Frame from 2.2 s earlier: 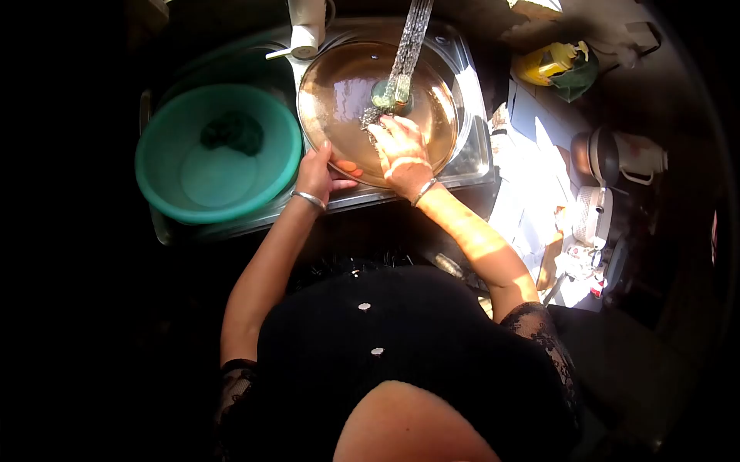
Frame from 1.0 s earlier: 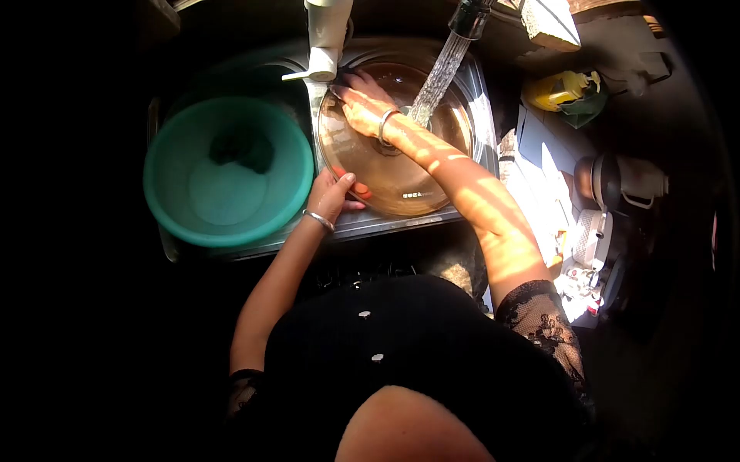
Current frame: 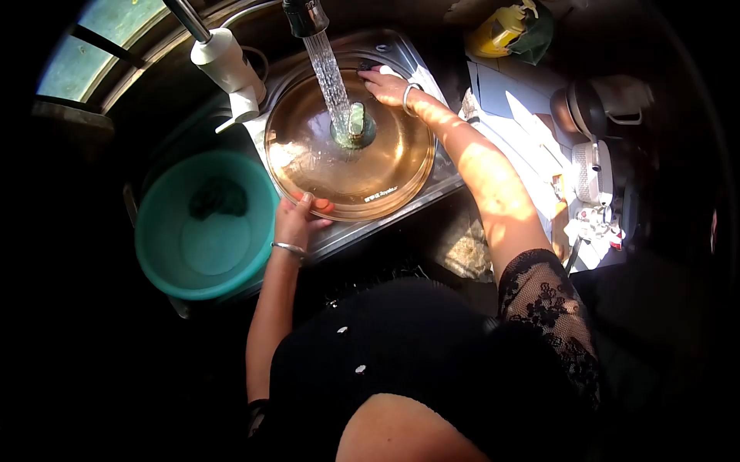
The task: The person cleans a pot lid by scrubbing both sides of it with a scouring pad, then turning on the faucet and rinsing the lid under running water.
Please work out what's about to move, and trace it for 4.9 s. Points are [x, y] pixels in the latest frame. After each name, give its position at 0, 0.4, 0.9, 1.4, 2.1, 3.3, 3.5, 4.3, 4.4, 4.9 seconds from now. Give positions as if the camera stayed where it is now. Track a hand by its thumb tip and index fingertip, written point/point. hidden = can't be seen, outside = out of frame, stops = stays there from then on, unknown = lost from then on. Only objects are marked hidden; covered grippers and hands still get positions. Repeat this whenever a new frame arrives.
amber glass pot lid: [350, 143] [350, 143] [351, 143] [349, 142] [352, 142] [335, 156] [333, 158] [335, 147] [337, 147] [385, 114]
steel wool scouring pad: [367, 74] [357, 78] [396, 113] [415, 113] [386, 129] [308, 195] [395, 169] [389, 129] [391, 121] [451, 103]
left hand: [307, 193]/[310, 196] [305, 193]/[310, 196] [305, 191]/[310, 194] [303, 192]/[310, 195] [305, 190]/[306, 192] [267, 181]/[307, 182] [270, 184]/[307, 198] [329, 170]/[339, 178] [321, 187]/[328, 191] [325, 207]/[329, 210]
right hand: [365, 84]/[360, 72] [361, 92]/[352, 80] [394, 134]/[387, 113] [409, 140]/[402, 121] [386, 161]/[376, 139] [320, 225]/[309, 209] [393, 193]/[389, 174] [402, 155]/[392, 142] [402, 146]/[395, 133] [464, 112]/[461, 96]

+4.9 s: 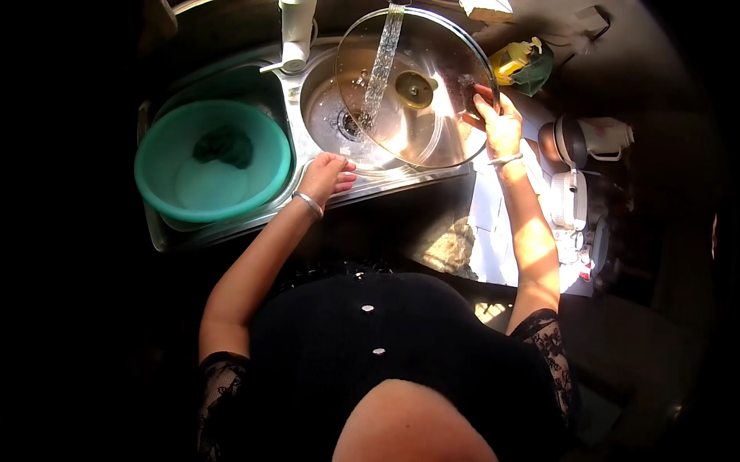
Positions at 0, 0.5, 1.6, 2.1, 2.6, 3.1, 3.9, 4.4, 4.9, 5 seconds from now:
amber glass pot lid: [416, 88] [394, 112] [365, 130] [359, 130] [359, 128] [364, 133] [362, 133] stops
steel wool scouring pad: [468, 90] [443, 143] [464, 155] [373, 113] [320, 142] [314, 127] [383, 95] [282, 116] [410, 101] [414, 123]
left hand: [342, 157]/[344, 162] [333, 139]/[328, 138] [311, 149]/[303, 144] [311, 149]/[304, 144] [307, 151]/[304, 147] stops
right hand: [477, 97]/[476, 87] [455, 141]/[450, 130] [485, 145]/[464, 142] [385, 100]/[372, 97] [329, 159]/[319, 140] [324, 142]/[312, 127] [381, 105]/[376, 94] [289, 125]/[281, 115] [405, 101]/[414, 98] [413, 122]/[421, 118]

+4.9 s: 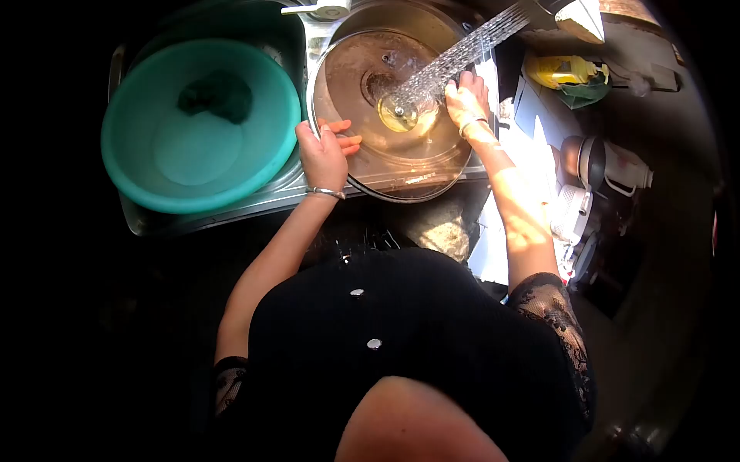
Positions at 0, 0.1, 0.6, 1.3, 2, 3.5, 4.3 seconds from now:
steel wool scouring pad: [456, 83] [454, 111] [365, 83] [352, 95] [358, 172] [421, 174] [336, 145]
left hand: [325, 125]/[325, 124] [325, 124]/[324, 123] [325, 120]/[326, 121] [322, 120]/[321, 122] [321, 115]/[317, 115] [340, 115]/[342, 113] [307, 121]/[341, 114]
right hand: [450, 83]/[460, 81] [455, 111]/[464, 107] [365, 80]/[368, 69] [357, 108]/[357, 97] [357, 176]/[362, 157] [418, 182]/[424, 172] [330, 137]/[339, 121]

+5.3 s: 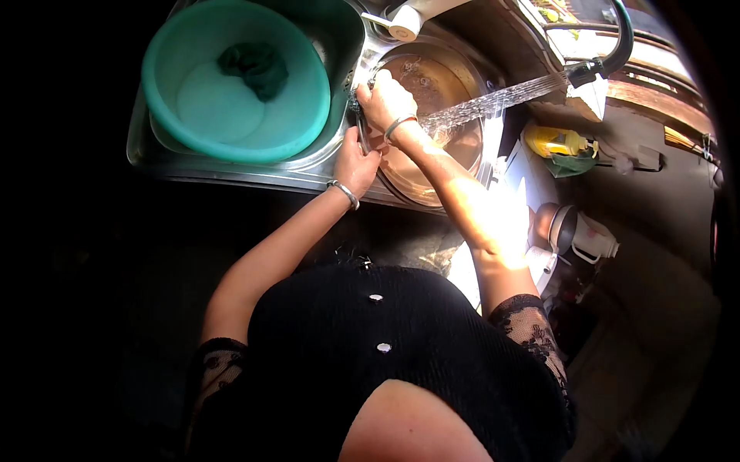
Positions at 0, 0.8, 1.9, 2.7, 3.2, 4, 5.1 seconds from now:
amber glass pot lid: [422, 131] [426, 126] [429, 151] [425, 158] [422, 145] stops
steel wool scouring pad: [360, 98] [373, 63] [455, 106] [468, 184] [465, 150] [457, 120] hidden
left hand: [378, 150]/[371, 129] [376, 151]/[370, 131] [369, 151]/[368, 133] [364, 138]/[356, 127] [364, 125]/[358, 131] [358, 128]/[353, 129] [360, 120]/[357, 127]
right hand: [360, 86]/[380, 82] [379, 81]/[371, 64] [455, 103]/[460, 95] [476, 177]/[480, 180] [472, 153]/[469, 154] [461, 115]/[465, 114] [419, 206]/[426, 200]

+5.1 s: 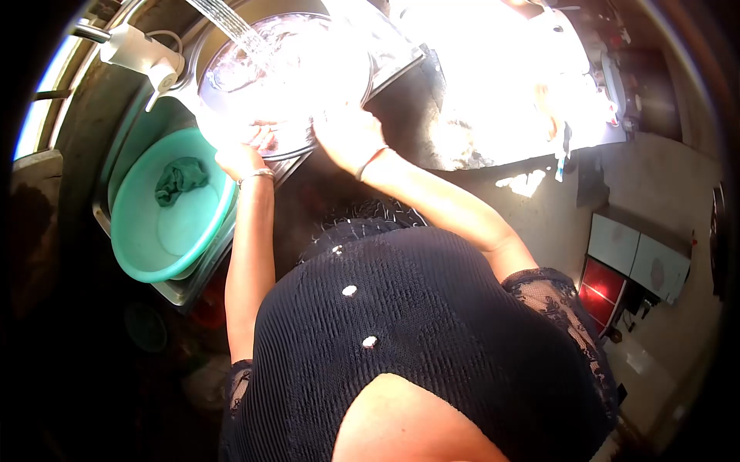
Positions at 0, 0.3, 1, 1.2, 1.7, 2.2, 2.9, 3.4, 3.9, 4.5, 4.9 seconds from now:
amber glass pot lid: [286, 84] [284, 84] [277, 83] [276, 82] [271, 83] [270, 82] [269, 81] [269, 85] stops
steel wool scouring pad: hidden hidden [291, 60] [247, 107] [302, 70] [237, 56] [237, 54] [290, 113] [286, 37] [286, 42] [295, 120]
right hand: [321, 125]/[325, 112] [310, 97]/[306, 83] [294, 57]/[282, 49] [264, 111]/[247, 107] [311, 78]/[295, 72] [239, 51]/[225, 47] [240, 52]/[227, 46] [304, 122]/[285, 114] [290, 47]/[276, 40] [294, 56]/[277, 52] [318, 121]/[290, 124]

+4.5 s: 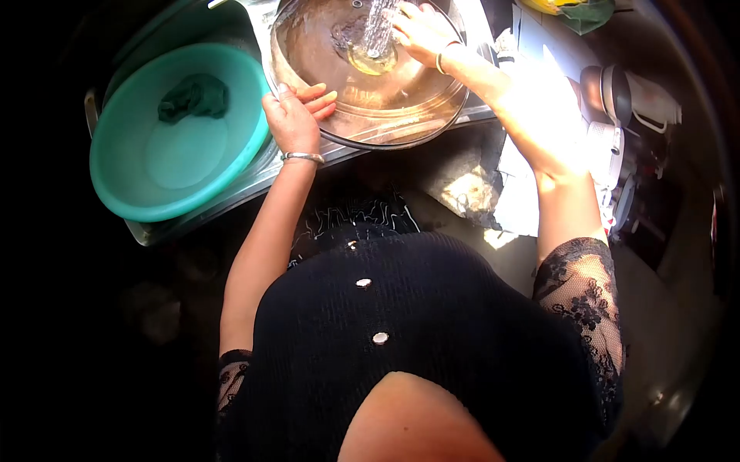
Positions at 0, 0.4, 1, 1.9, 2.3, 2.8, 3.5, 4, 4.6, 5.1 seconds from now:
steel wool scouring pad: [400, 23] [374, 116] [418, 86] [387, 100] [411, 77] [404, 90] [441, 57] [320, 46] [328, 91] [435, 64]
right hand: [398, 42]/[384, 27] [395, 130]/[369, 120] [423, 103]/[408, 85] [391, 108]/[387, 94] [410, 88]/[408, 77] [399, 100]/[394, 86] [442, 70]/[435, 56] [331, 54]/[320, 42] [340, 110]/[322, 94] [432, 64]/[427, 49]

